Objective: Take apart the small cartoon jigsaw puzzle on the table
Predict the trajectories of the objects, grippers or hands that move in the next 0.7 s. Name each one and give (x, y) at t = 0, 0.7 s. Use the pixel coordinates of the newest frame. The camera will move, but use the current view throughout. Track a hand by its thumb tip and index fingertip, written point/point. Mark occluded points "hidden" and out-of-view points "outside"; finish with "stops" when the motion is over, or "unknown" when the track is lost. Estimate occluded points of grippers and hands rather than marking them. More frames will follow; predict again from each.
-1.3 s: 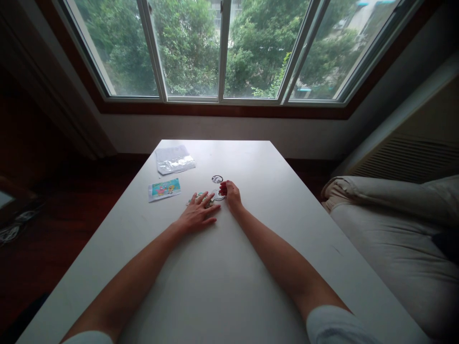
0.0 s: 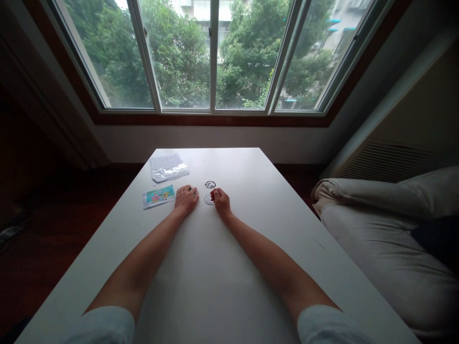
left hand: (198, 194)/(198, 190) (202, 219)/(205, 214)
right hand: (216, 189)/(212, 195) (216, 213)/(216, 215)

